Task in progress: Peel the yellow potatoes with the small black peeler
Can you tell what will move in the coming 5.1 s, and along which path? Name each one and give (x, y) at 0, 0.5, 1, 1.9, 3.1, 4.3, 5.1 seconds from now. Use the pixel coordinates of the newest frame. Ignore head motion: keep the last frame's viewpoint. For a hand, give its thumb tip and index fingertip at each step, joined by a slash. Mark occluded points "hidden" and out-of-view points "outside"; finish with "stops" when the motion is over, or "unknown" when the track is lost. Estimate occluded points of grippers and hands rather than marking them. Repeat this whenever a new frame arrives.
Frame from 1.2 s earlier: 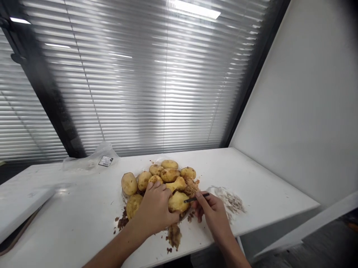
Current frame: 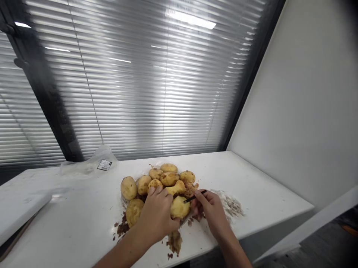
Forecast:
right hand: (193, 187)/(194, 202) (195, 189)/(196, 203) (194, 192)/(195, 207) (195, 190)/(199, 210) (192, 190)/(198, 207) (195, 188)/(200, 203) (188, 188)/(194, 201)

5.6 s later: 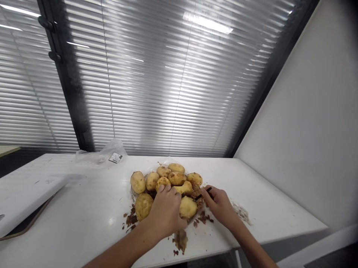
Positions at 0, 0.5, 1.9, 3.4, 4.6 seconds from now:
small black peeler: (204, 194) (195, 199) (199, 195) (200, 192) (199, 198)

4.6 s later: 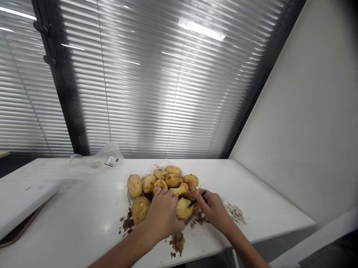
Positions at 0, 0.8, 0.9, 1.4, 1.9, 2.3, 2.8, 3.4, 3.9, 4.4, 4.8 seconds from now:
small black peeler: (196, 199) (196, 203) (195, 204) (197, 202) (203, 199) (202, 198) (205, 195) (206, 195) (197, 199) (204, 195) (192, 202)
right hand: (195, 192)/(198, 204) (196, 195)/(199, 207) (196, 195)/(198, 207) (197, 194)/(199, 207) (198, 193)/(201, 206) (198, 193)/(201, 206) (200, 192)/(203, 204) (199, 191)/(203, 205) (199, 191)/(203, 203) (200, 189)/(205, 208) (195, 192)/(201, 213)

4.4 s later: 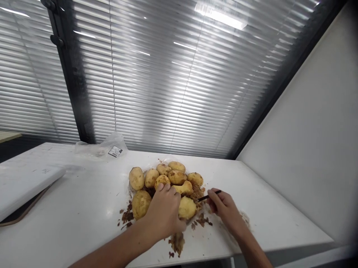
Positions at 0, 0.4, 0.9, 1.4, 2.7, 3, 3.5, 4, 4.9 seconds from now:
small black peeler: (209, 196) (196, 202) (207, 198) (195, 199) (200, 168) (195, 170) (192, 172) (197, 161) (203, 161)
left hand: (185, 222)/(179, 207) (184, 221)/(179, 206) (184, 220)/(178, 207) (184, 220)/(179, 206) (185, 224)/(178, 203) (182, 218)/(175, 203) (180, 218)/(177, 203) (182, 198)/(177, 193) (181, 191)/(176, 187)
right hand: (205, 189)/(209, 210) (200, 192)/(205, 214) (202, 191)/(205, 209) (195, 192)/(202, 207) (197, 165)/(201, 174) (193, 165)/(202, 172) (192, 167)/(195, 174) (199, 157)/(195, 163) (205, 155)/(201, 163)

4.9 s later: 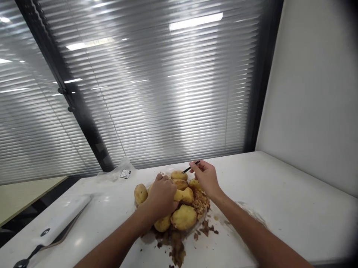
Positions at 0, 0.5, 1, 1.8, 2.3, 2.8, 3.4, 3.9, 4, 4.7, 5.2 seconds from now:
small black peeler: (191, 167) (188, 178) (185, 181) (197, 190) (195, 193) (197, 189) (187, 190) (184, 193) (185, 191) (185, 193) (189, 193)
long peeled yellow potato: (183, 196) (173, 195) (176, 198) (182, 208) stops
left hand: (176, 201)/(172, 198) (165, 201)/(168, 191) (162, 207)/(169, 196) (169, 214)/(175, 207) (172, 215)/(176, 209) (171, 214)/(180, 206) stops
right hand: (190, 161)/(191, 169) (185, 166)/(188, 177) (180, 175)/(186, 182) (192, 186)/(196, 192) (193, 183)/(197, 195) (194, 183)/(196, 193) (185, 189)/(183, 195) (183, 190)/(181, 196) (183, 190)/(181, 196) (185, 189)/(183, 195) (188, 186)/(188, 195)

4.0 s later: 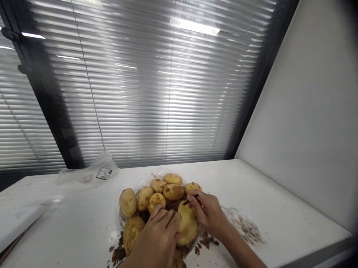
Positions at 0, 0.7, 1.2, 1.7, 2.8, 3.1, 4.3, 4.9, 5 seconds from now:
small black peeler: (190, 199) (190, 203) (196, 203) (199, 198) (198, 200) (195, 202) (188, 201) (191, 198) (193, 196)
right hand: (188, 198)/(185, 206) (191, 197)/(189, 204) (194, 194)/(193, 204) (196, 194)/(196, 205) (196, 193)/(195, 203) (194, 194)/(193, 203) (188, 196)/(188, 206) (191, 194)/(189, 204) (192, 192)/(191, 202)

